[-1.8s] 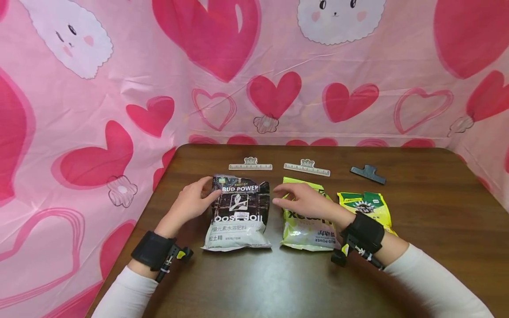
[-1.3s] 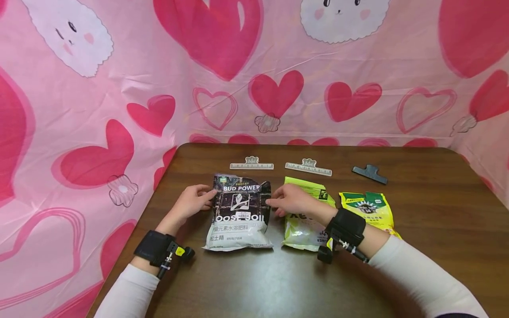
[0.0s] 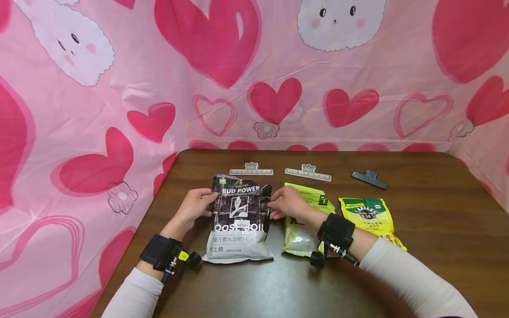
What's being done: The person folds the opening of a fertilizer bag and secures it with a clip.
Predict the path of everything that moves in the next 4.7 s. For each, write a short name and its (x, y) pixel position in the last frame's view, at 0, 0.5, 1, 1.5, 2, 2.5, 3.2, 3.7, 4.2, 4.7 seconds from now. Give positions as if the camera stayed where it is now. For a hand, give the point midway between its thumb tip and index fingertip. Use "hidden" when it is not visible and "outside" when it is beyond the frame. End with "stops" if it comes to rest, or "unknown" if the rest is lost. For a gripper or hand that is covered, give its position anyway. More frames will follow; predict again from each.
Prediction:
black and white fertilizer bag: (239, 219) (241, 209) (243, 199) (244, 200) (244, 200) (244, 200) (244, 201) (244, 202) stops
left hand: (214, 195) (212, 186) (210, 181) (207, 186) (209, 183) (202, 183) (210, 185) (211, 187) (211, 189) (210, 193)
right hand: (265, 206) (270, 196) (273, 191) (276, 195) (279, 196) (273, 200) (269, 197) stops

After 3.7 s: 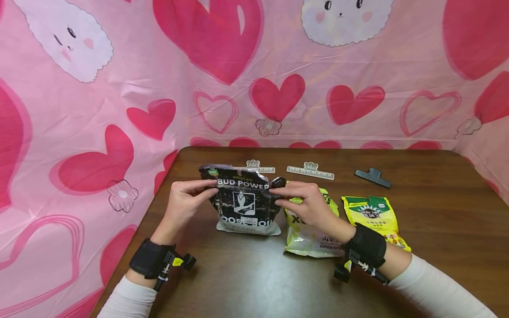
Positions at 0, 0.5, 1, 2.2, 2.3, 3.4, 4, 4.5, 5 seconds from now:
black and white fertilizer bag: (246, 202) (246, 203) (246, 206) (247, 212) stops
left hand: (212, 186) (212, 188) (211, 192) (210, 195) (211, 196) (218, 193) (237, 194) (239, 196) (238, 199)
right hand: (269, 198) (270, 197) (271, 197) (273, 202) (273, 202) (270, 202) (249, 197) (242, 197) (242, 198)

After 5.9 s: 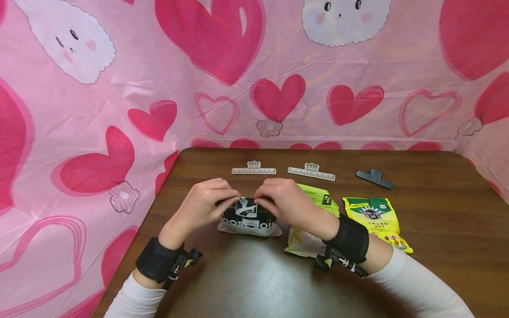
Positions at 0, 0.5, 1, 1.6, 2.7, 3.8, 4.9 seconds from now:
left hand: (235, 201) (235, 203) (231, 201) (230, 201) (224, 199) (217, 196) (230, 161)
right hand: (250, 202) (250, 204) (257, 205) (258, 205) (267, 206) (275, 205) (275, 206)

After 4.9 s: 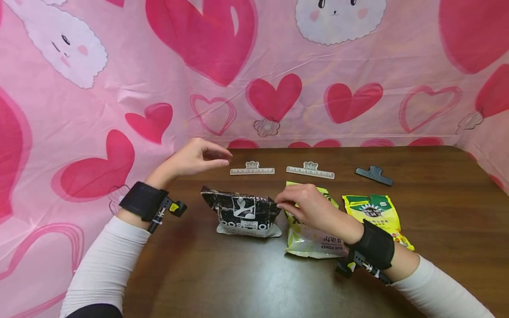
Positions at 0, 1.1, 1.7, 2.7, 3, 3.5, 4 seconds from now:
white bag clip: (252, 170) (252, 170) (252, 170) (252, 170) (248, 171) (234, 167) (224, 160)
left hand: (226, 163) (242, 160) (248, 166) (249, 169) (245, 169) (232, 163) (219, 155)

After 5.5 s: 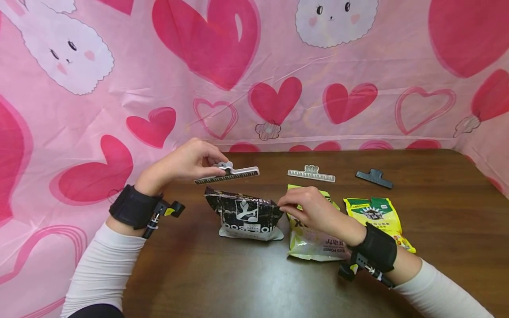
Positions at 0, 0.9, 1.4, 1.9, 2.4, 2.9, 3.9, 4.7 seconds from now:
white bag clip: (227, 174) (227, 189) (232, 195) (238, 199) (246, 203) (248, 204) (249, 202) (250, 198)
left hand: (223, 172) (226, 184) (232, 191) (240, 195) (247, 198) (250, 199) (250, 200) (244, 201)

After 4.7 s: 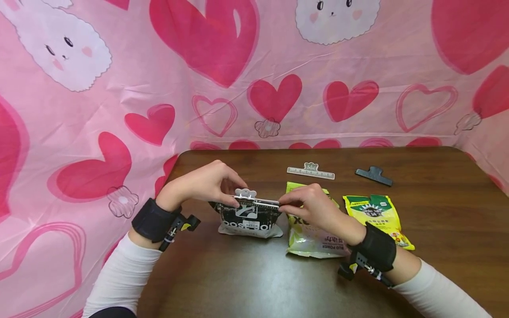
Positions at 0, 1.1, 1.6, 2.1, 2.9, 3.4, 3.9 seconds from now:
black and white fertilizer bag: (248, 217) (237, 212) (236, 210) stops
white bag clip: (246, 199) (234, 185) stops
left hand: (239, 201) (217, 189) (215, 184) (217, 185) (219, 187) (219, 172) (266, 176)
right hand: (276, 209) (258, 192) (254, 187) (255, 188) (256, 189) (260, 181) (303, 174)

